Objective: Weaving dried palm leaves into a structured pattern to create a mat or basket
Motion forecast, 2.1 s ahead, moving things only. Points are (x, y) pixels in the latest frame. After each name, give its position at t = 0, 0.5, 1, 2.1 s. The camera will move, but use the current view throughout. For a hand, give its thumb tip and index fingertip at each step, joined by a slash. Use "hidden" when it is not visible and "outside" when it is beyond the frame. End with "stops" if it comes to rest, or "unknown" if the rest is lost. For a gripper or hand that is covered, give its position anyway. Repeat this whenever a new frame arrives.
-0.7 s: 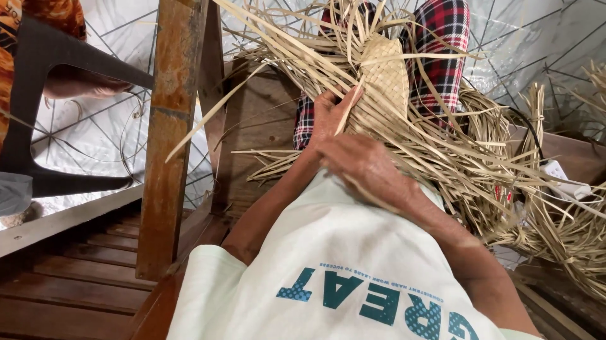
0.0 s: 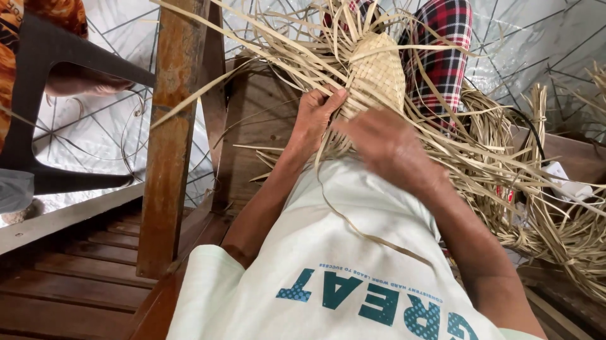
long dried palm leaf strip: (324, 194) (326, 193) (306, 110) hidden
left hand: (344, 91)/(343, 100) (340, 109)/(341, 105) (275, 133)/(277, 129) (342, 101)/(347, 102)
right hand: (345, 136)/(335, 129) (350, 121)/(353, 46) (354, 114)/(352, 62) (357, 113)/(358, 64)

